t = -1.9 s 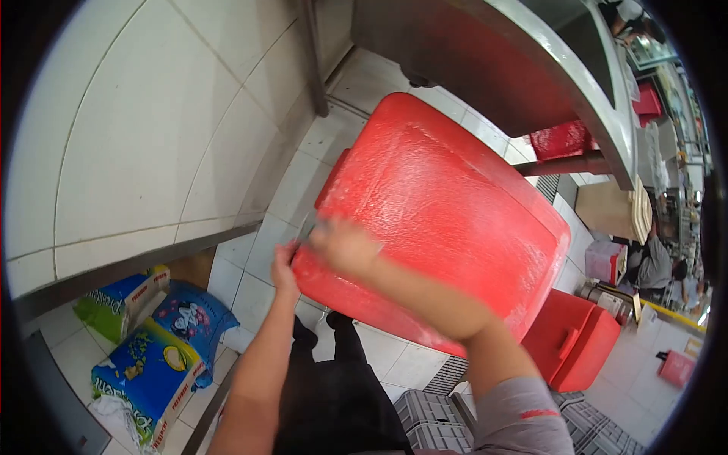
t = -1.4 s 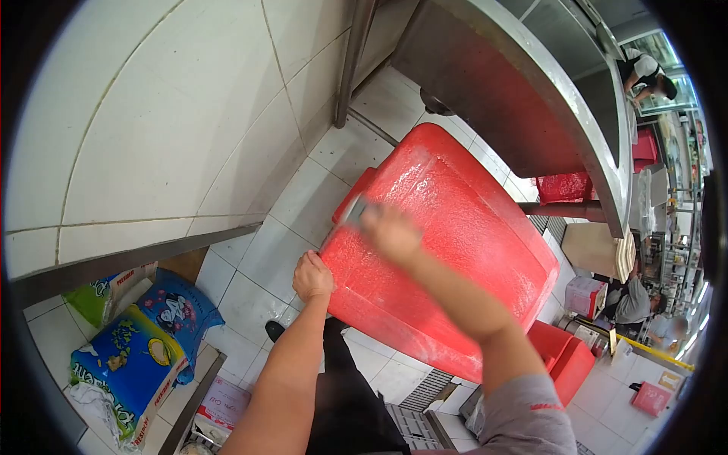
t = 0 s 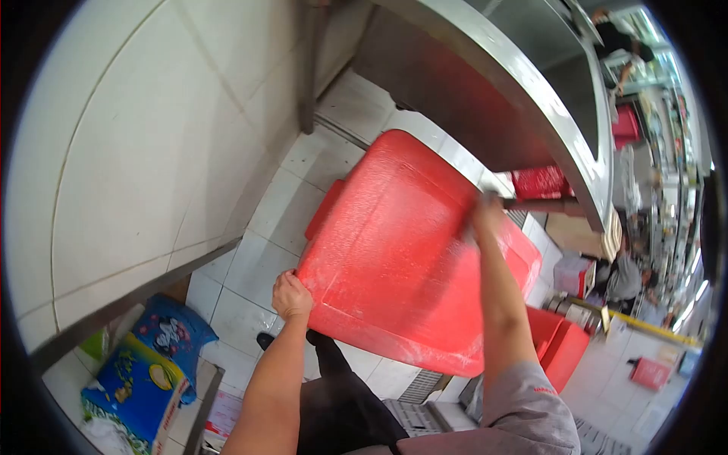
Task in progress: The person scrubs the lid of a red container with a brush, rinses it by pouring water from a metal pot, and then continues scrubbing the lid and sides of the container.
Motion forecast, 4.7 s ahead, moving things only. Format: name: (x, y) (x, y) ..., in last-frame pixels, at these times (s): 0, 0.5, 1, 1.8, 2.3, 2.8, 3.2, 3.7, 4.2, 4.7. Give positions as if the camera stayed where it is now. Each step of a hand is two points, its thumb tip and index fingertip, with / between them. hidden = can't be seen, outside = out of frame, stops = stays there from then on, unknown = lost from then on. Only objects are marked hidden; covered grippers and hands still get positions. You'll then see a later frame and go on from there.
gray scrub brush: (482, 207) (524, 261) (528, 255) (515, 323) (452, 322) (305, 289) (425, 348) (448, 367) (415, 338) (393, 330)
left hand: (288, 273)/(292, 272) (288, 272)/(289, 272) (281, 271)/(280, 270) (283, 269)/(279, 269) (292, 267)/(287, 268) (287, 265)/(305, 267) (293, 265)/(298, 263) (302, 267)/(294, 267) (301, 264)/(291, 265) (304, 262)/(289, 242)
right hand: (473, 196)/(480, 197) (517, 248)/(520, 252) (527, 248)/(528, 249) (504, 312)/(508, 312) (440, 329)/(442, 324) (306, 301)/(317, 295) (414, 348)/(428, 346) (434, 354)/(441, 357) (403, 343)/(414, 343) (399, 339)/(402, 331)

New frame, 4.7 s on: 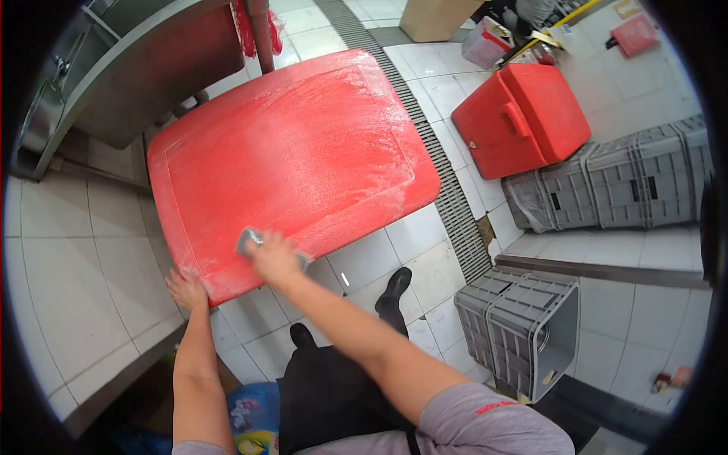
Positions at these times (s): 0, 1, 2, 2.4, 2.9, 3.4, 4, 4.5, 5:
gray scrub brush: (255, 243) (378, 171) (390, 191) (386, 196) (406, 189) (410, 167) (417, 173) (390, 130) (366, 86)
left hand: (184, 267)/(172, 267) (318, 206)/(288, 196) unknown
right hand: (270, 244)/(269, 236) (391, 187)/(388, 174) (393, 190)/(391, 181) (389, 194)/(386, 187) (414, 190)/(409, 182) (417, 170)/(416, 161) (423, 174)/(422, 163) (399, 136)/(398, 124) (372, 96)/(372, 84)

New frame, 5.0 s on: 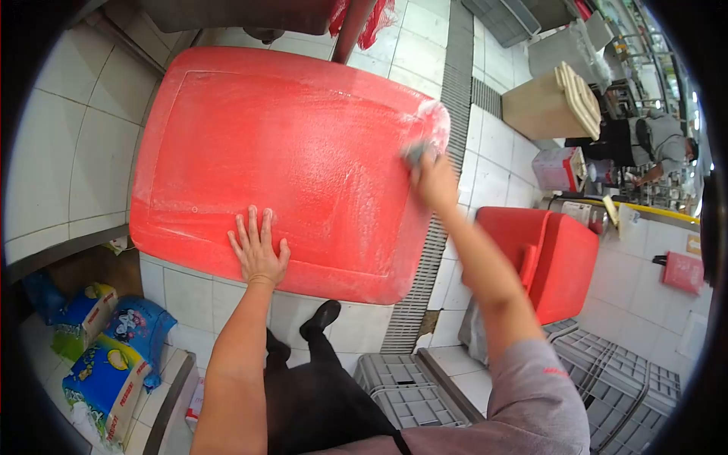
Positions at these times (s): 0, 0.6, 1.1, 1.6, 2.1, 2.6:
gray scrub brush: (419, 156) (419, 152) (424, 108) (435, 109) (333, 108) (256, 205)
right hand: (416, 170)/(426, 158) (416, 165)/(426, 153) (418, 131)/(428, 120) (423, 116)/(435, 108) (326, 123)/(326, 114) (272, 221)/(273, 203)

